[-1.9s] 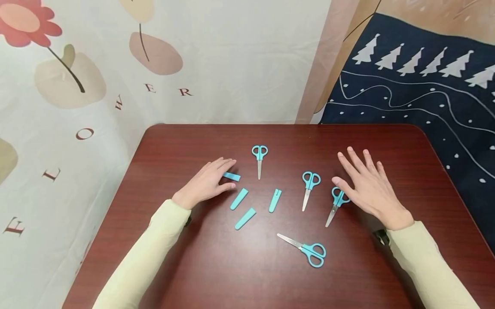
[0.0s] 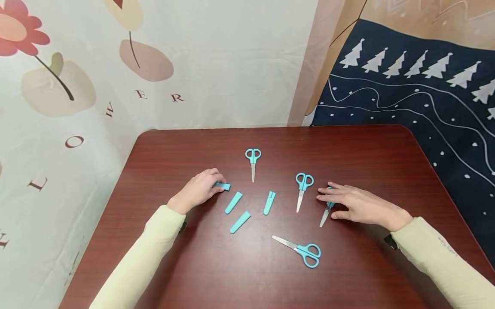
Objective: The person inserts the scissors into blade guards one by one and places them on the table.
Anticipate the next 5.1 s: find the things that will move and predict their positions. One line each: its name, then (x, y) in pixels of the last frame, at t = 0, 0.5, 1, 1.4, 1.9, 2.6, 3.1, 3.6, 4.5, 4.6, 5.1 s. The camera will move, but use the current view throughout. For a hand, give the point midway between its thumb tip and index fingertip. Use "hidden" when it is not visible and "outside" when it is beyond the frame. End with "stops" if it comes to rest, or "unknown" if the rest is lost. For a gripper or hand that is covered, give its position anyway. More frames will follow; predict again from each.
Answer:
turquoise blade guard: (222, 185) (222, 185) (223, 186) (222, 184) (224, 184) (233, 186) (240, 187) (245, 188) (249, 190) (250, 190) (254, 192)
turquoise-handled scissors: (329, 208) (330, 208) (331, 206) (327, 203) (322, 194) (306, 189) (295, 187) (290, 188) (284, 189) stops
right hand: (319, 208) (323, 208) (324, 211) (322, 206) (316, 198) (301, 193) (291, 190) (286, 189) (280, 191) stops

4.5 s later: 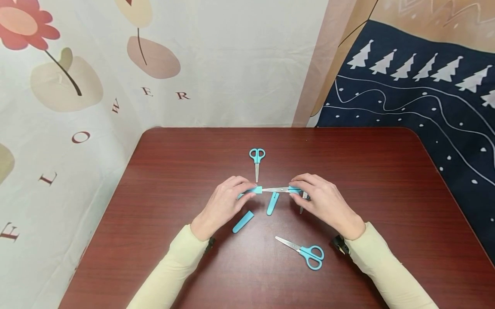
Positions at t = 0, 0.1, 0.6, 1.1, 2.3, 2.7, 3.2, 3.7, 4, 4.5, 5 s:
turquoise blade guard: (254, 190) (254, 190) (258, 192) (261, 192) (264, 194) stops
turquoise-handled scissors: (288, 190) (289, 190) (287, 191) (285, 192) (281, 194) stops
left hand: (249, 193) (249, 193) (252, 194) (255, 195) (257, 196) stops
right hand: (284, 191) (284, 191) (282, 193) (280, 194) (276, 196) stops

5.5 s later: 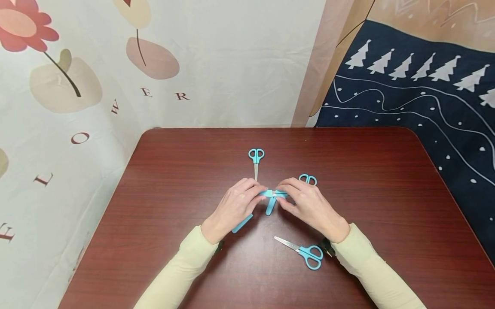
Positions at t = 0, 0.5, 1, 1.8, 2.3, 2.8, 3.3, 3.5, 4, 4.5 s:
turquoise blade guard: (266, 193) (266, 193) (267, 193) (267, 194) (267, 195) (266, 194) (259, 191) (250, 188) (223, 171) (216, 162)
turquoise-handled scissors: (278, 194) (278, 193) (277, 194) (277, 194) (277, 195) (276, 194) (273, 191) (264, 188) (238, 173) (230, 162)
left hand: (259, 195) (261, 195) (261, 195) (262, 196) (262, 197) (261, 196) (254, 193) (246, 190) (222, 175) (214, 164)
right hand: (271, 195) (271, 194) (269, 196) (270, 196) (270, 196) (268, 195) (277, 189) (286, 186) (304, 185) (311, 186)

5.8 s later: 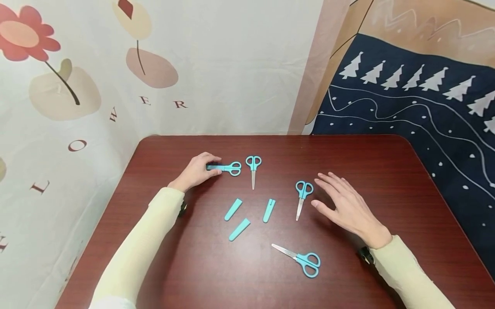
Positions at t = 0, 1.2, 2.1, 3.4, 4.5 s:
turquoise-handled scissors: (302, 198) (301, 198) (301, 201) (307, 198) (318, 197)
left hand: (214, 166) (214, 189) (216, 193) (230, 202) (233, 216)
right hand: (308, 192) (291, 197) (294, 202) (300, 202) (314, 200)

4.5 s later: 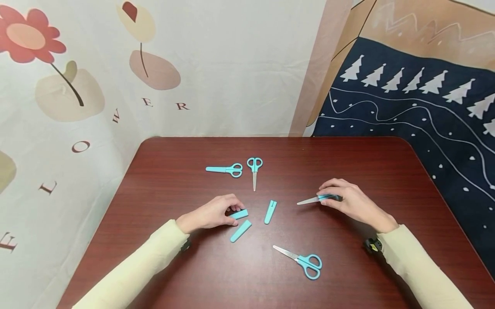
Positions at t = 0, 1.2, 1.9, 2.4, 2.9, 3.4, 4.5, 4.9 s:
turquoise-handled scissors: (319, 198) (317, 200) (309, 200) (304, 200) (298, 200) (292, 200) (286, 201) (284, 201)
turquoise blade guard: (237, 215) (237, 207) (236, 200) (238, 199) (240, 199) (244, 199) (250, 201) (253, 202)
left hand: (234, 218) (232, 209) (232, 203) (235, 202) (237, 201) (241, 201) (247, 204) (249, 204)
right hand: (315, 201) (311, 203) (302, 203) (298, 204) (292, 204) (286, 205) (281, 204) (279, 205)

